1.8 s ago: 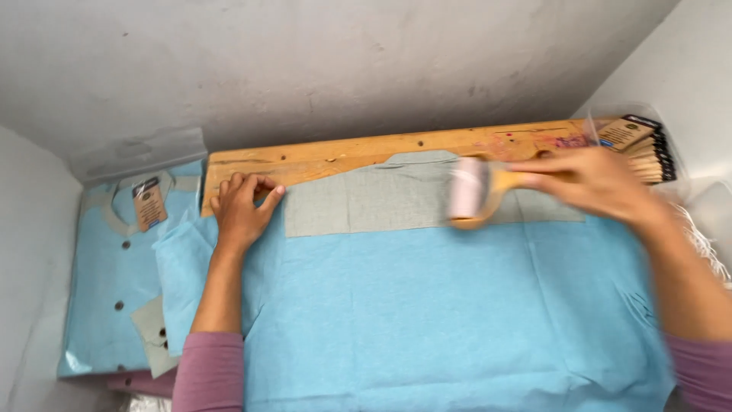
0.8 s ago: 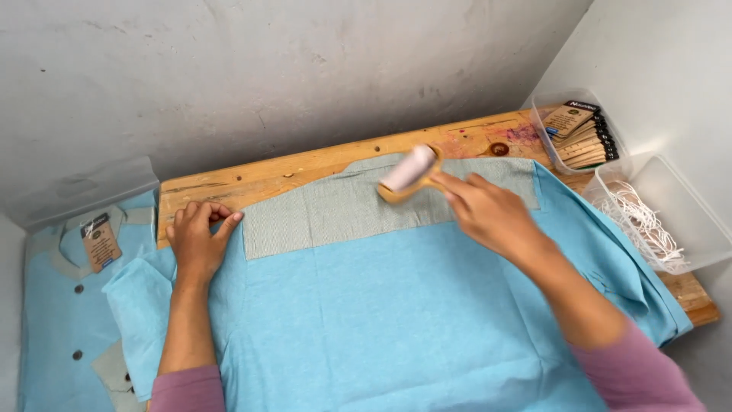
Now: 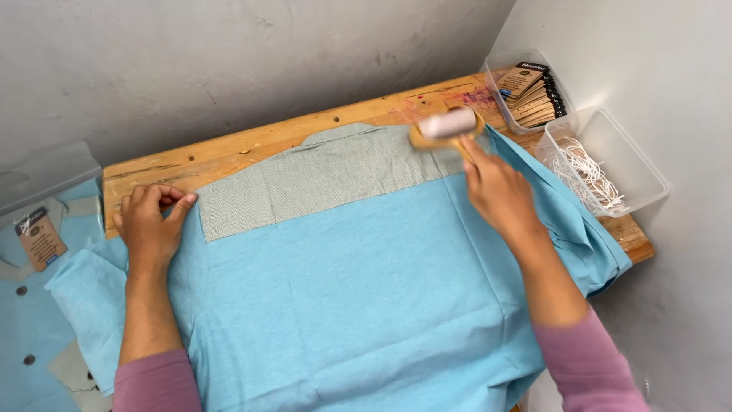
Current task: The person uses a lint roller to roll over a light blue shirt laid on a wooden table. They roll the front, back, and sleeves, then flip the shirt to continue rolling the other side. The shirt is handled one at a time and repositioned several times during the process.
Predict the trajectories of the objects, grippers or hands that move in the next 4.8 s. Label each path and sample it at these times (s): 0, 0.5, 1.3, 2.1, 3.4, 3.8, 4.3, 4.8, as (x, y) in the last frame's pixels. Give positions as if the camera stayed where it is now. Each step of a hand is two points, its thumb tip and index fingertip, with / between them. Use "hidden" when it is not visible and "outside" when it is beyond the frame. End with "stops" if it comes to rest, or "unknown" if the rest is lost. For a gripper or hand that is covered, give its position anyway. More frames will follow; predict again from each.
lint roller with yellow handle: (454, 136) (574, 295) (482, 267) (390, 273) (332, 237) (423, 280) (419, 282) (477, 236)
left hand: (193, 196)/(183, 201) (190, 196)/(181, 201) outside outside (193, 354)/(185, 343) (181, 223)/(177, 212) (192, 206)/(177, 210) (192, 204)/(178, 211)
right hand: (474, 170)/(466, 143) (623, 327)/(596, 290) (527, 273)/(504, 263) (423, 275)/(401, 264) (368, 245)/(345, 232) (462, 280)/(434, 268) (458, 283)/(433, 275) (517, 266)/(493, 233)

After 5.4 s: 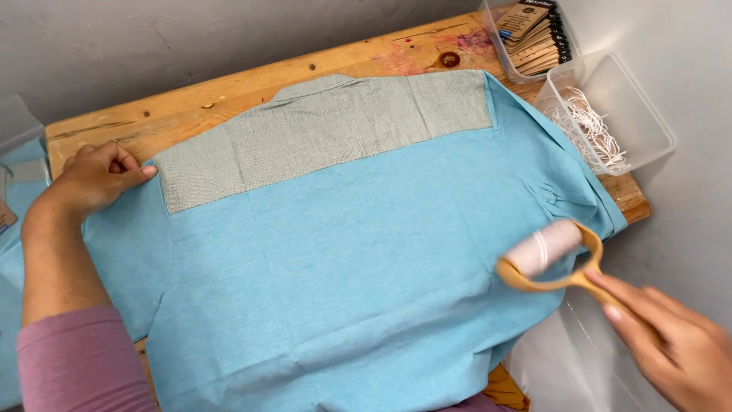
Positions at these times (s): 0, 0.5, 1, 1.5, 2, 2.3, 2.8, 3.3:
lint roller with yellow handle: (564, 267) (445, 89) (478, 233) (415, 141) (456, 254) (197, 324) (439, 212) (181, 232)
left hand: (154, 171)/(135, 182) (153, 169)/(137, 179) (153, 171)/(134, 184) (155, 169)/(137, 181) (103, 337)/(79, 327) outside (189, 403)/outside (188, 406)/outside
right hand: (605, 307)/(586, 264) (467, 121)/(459, 92) (519, 266)/(497, 232) (449, 171)/(431, 142) (508, 276)/(472, 257) (241, 329)/(207, 326) (466, 220)/(437, 209) (219, 237)/(191, 229)

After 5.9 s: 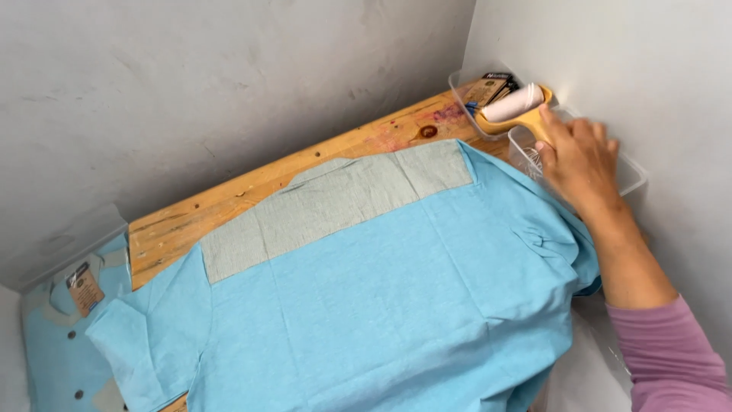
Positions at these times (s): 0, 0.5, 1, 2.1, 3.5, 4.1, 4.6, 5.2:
lint roller with yellow handle: (523, 113) (524, 116) (524, 116) (524, 116) (426, 147) (176, 211) (345, 279) (196, 235)
light blue shirt with grey yoke: (366, 298) (366, 300) (382, 310) (339, 258) (320, 266) stops
right hand: (540, 147)/(544, 108) (582, 317)/(552, 300) (646, 228)/(630, 223) (427, 114)/(420, 109) (487, 185)/(473, 147) (209, 228)/(189, 206) (405, 303)/(373, 281) (228, 254)/(208, 237)

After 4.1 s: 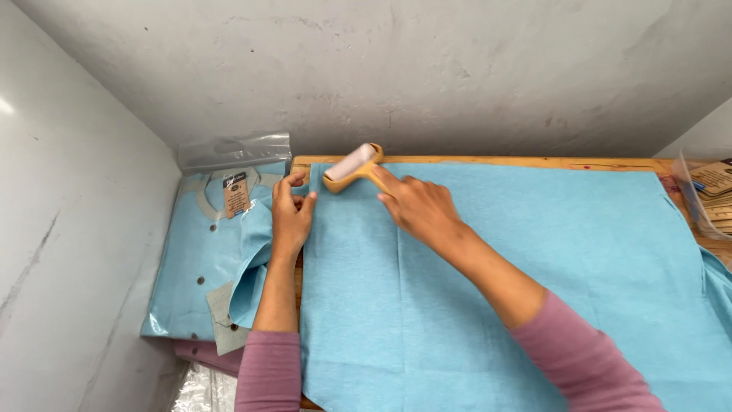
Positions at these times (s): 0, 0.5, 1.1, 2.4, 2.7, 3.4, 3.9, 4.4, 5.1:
lint roller with yellow handle: (360, 169) (515, 313) (377, 200) (620, 319) (536, 175) (632, 258) (698, 355) (649, 183) (628, 354)
left hand: (310, 196)/(303, 174) (296, 189)/(300, 172) (306, 183)/(297, 174) (317, 198)/(315, 178) (317, 200)/(315, 181) (318, 200)/(318, 184) (317, 198)/(318, 184) (318, 198)/(320, 184) (294, 293)/(289, 276)
right hand: (385, 198)/(375, 170) (577, 372)/(540, 329) (399, 232)/(387, 208) (667, 379)/(641, 330) (548, 209)/(544, 183) (654, 300)/(653, 276) outside (648, 212)/(654, 194) (694, 393)/(650, 358)

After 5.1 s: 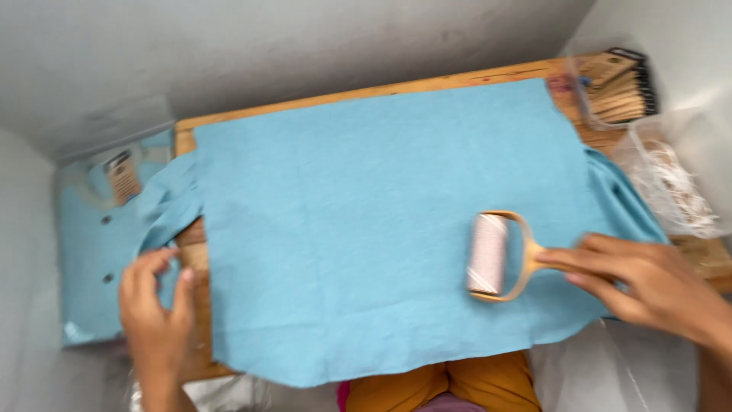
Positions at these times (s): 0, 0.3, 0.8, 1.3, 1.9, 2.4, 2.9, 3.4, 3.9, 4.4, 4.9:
lint roller with yellow handle: (515, 257) (251, 273) (426, 250) (206, 210) (355, 317) (381, 304) (396, 294) (640, 289) (432, 197) (589, 283) (488, 117)
left hand: (185, 271)/(174, 254) (196, 375)/(186, 360) (224, 329)/(206, 324) (207, 331)/(203, 317) (177, 316)/(184, 294) (186, 237)/(190, 227) (209, 174)/(190, 162) (203, 181)/(187, 167) stops
right hand: (572, 279)/(537, 256) (286, 274)/(253, 268) (476, 260)/(445, 243) (241, 223)/(222, 212) (399, 325)/(364, 313) (418, 318)/(392, 299) (435, 308)/(406, 287) (708, 315)/(676, 284) (468, 233)/(449, 197) (634, 335)/(618, 283) (513, 148)/(505, 116)

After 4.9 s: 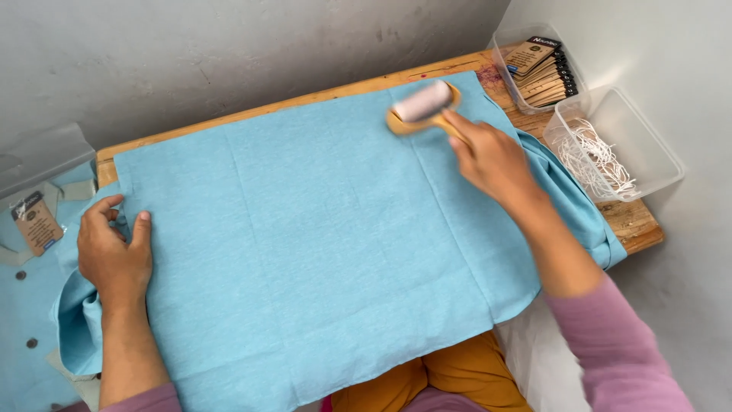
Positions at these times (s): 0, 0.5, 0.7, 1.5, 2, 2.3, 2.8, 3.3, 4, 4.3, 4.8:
lint roller with yellow handle: (430, 113) (521, 214) (462, 109) (516, 215) (471, 121) (597, 269) (523, 268) (266, 346) (548, 249) (444, 271) (443, 250)
left hand: (143, 215)/(119, 200) (140, 214)/(118, 199) (140, 214)/(119, 199) (141, 214)/(118, 200) (142, 214)/(120, 200) (140, 214)/(122, 200) (136, 212)/(126, 198) (114, 203)/(137, 194) (147, 213)/(135, 196) (153, 210)/(140, 194) (120, 207)/(136, 189)
right hand: (457, 141)/(446, 111) (551, 250)/(541, 215) (483, 132)/(474, 102) (546, 251)/(535, 215) (497, 148)/(484, 116) (655, 299)/(621, 262) (563, 269)/(531, 261) (302, 346)/(271, 341) (583, 241)/(563, 232) (471, 270)/(454, 269) (497, 267)/(457, 248)

